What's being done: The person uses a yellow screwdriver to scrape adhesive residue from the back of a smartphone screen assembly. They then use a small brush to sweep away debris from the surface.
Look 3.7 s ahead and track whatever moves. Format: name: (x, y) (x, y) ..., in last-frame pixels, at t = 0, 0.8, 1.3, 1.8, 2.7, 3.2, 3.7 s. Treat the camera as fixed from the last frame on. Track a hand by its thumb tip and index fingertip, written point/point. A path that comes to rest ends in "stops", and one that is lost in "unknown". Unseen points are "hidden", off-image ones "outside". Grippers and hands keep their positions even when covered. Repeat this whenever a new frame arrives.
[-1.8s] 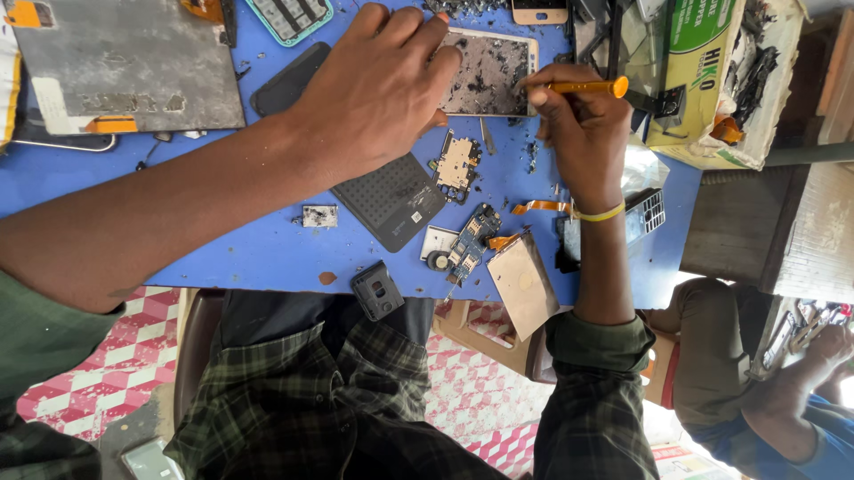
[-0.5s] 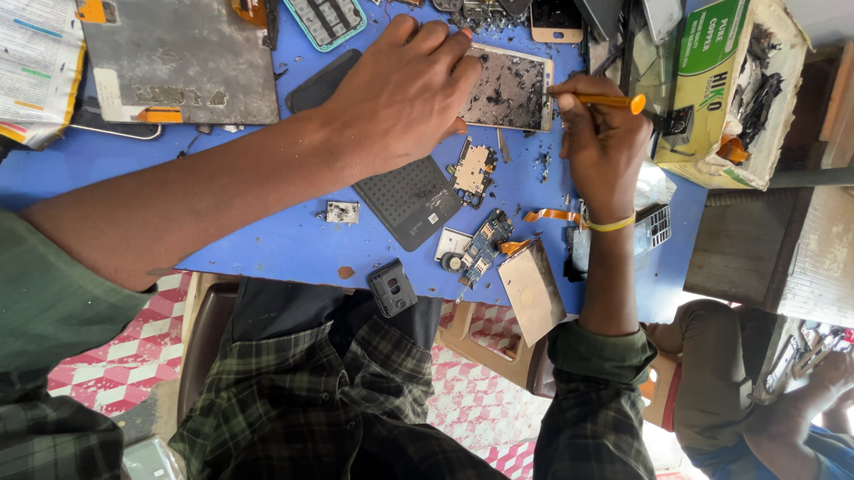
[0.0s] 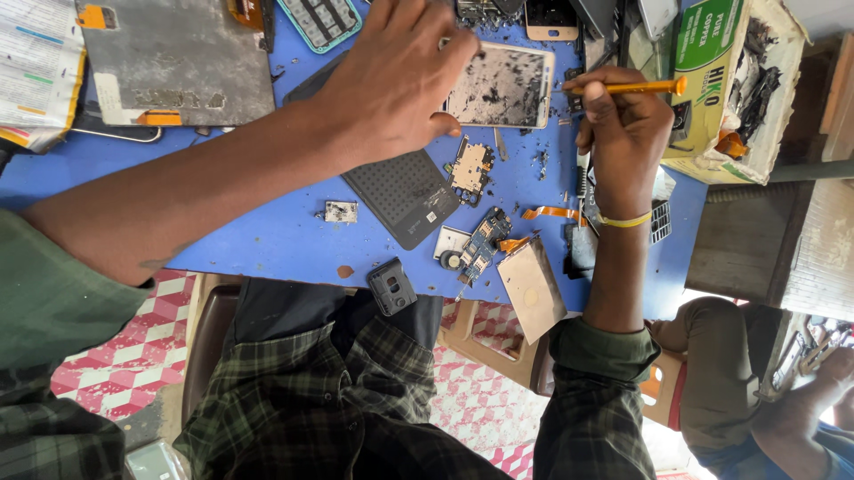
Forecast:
gold-edged smartphone screen frame: (491, 85) (475, 48) (453, 59) (450, 76) (452, 78) (479, 67) (472, 72)
yellow screwdriver: (630, 88) (630, 106) (505, 140) (451, 160) (574, 100) stops
left hand: (456, 118)/(467, 40) (455, 49)/(459, 22) (448, 11)/(447, 2) (444, 33)/(446, 10) (437, 57)/(447, 29) (453, 67)/(462, 31) (432, 67)/(460, 34)
right hand: (590, 82)/(580, 83) (598, 100)/(590, 102) (501, 133)/(491, 98) (479, 162)/(460, 128) (809, 107)/(806, 97) outside outside/(839, 193)

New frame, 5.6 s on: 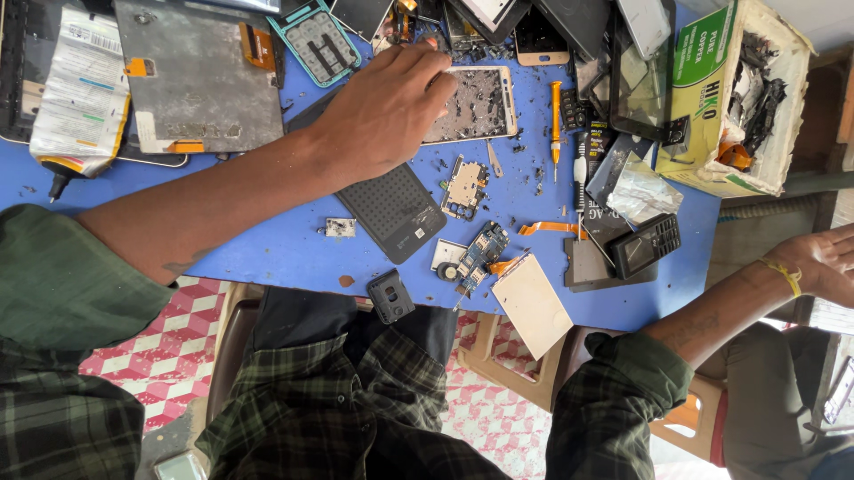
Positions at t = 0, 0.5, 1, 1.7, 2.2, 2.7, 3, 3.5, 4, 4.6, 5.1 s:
toothbrush with blue head and pink handle: hidden hidden (840, 226) (490, 122) (567, 95) (545, 112) (528, 121) (526, 138) (528, 145) (490, 146) (474, 122)
left hand: (434, 105)/(441, 78) (435, 108)/(438, 76) (446, 109)/(445, 67) (426, 140)/(442, 66) (436, 136)/(432, 60) (439, 132)/(433, 53) (438, 138)/(428, 49) (436, 136)/(422, 52) (434, 138)/(421, 54) (438, 137)/(428, 59) (433, 136)/(423, 55)

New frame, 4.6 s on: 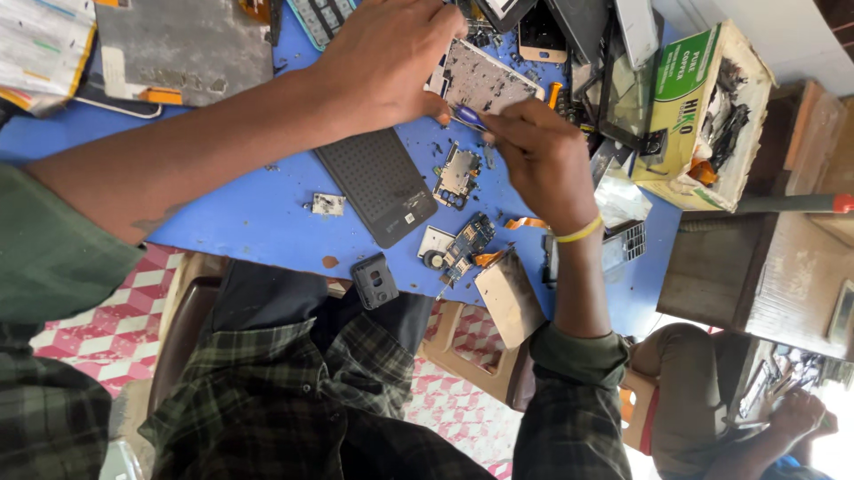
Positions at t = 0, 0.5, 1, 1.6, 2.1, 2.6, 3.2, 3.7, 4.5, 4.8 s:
gold-edged smartphone screen frame: (484, 88) (481, 74) (459, 67) (463, 77) (466, 76) (472, 78) (481, 84) (490, 86) stops
toothbrush with blue head and pink handle: (504, 136) (489, 108) (468, 89) (479, 86) (486, 94) (503, 77) (506, 105) (565, 105) (510, 114) (543, 128)
left hand: (448, 121)/(450, 36) (444, 119)/(446, 30) (442, 113)/(440, 24) (446, 118)/(446, 31) (450, 115)/(442, 35) (451, 112)/(446, 38) (450, 115)/(441, 44) (453, 117)/(445, 46) (451, 114)/(445, 54) (447, 114)/(441, 58)
right hand: (508, 135)/(497, 115) (508, 102)/(496, 93) (482, 72)/(460, 50) (490, 78)/(466, 59) (507, 88)/(486, 79) (500, 77)/(478, 57) (520, 106)/(501, 91) (543, 109)/(530, 99) (522, 113)/(500, 99) (545, 126)/(524, 109)

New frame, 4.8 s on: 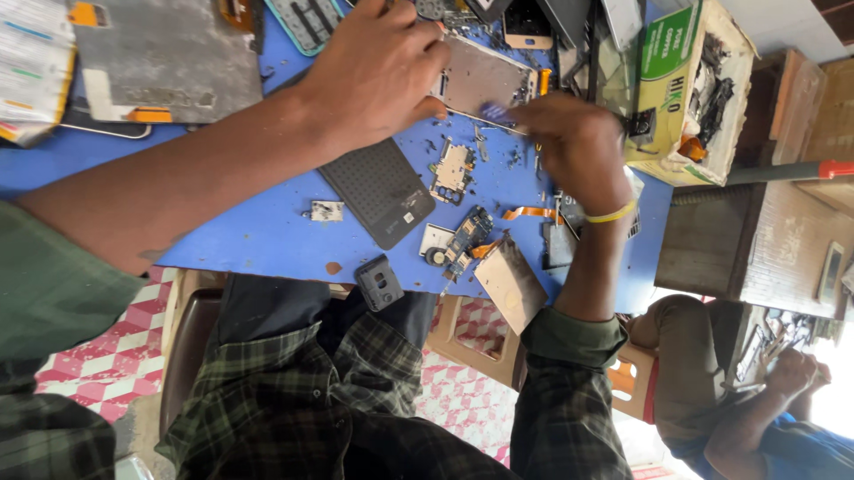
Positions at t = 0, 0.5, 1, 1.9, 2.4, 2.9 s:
toothbrush with blue head and pink handle: (534, 125) (533, 133) (559, 132) (542, 141) (544, 131) (544, 133)
right hand: (536, 123)/(514, 107) (536, 133)/(522, 116) (543, 129)/(525, 117) (544, 131)/(534, 115) (547, 116)/(536, 104) (539, 123)/(532, 111)

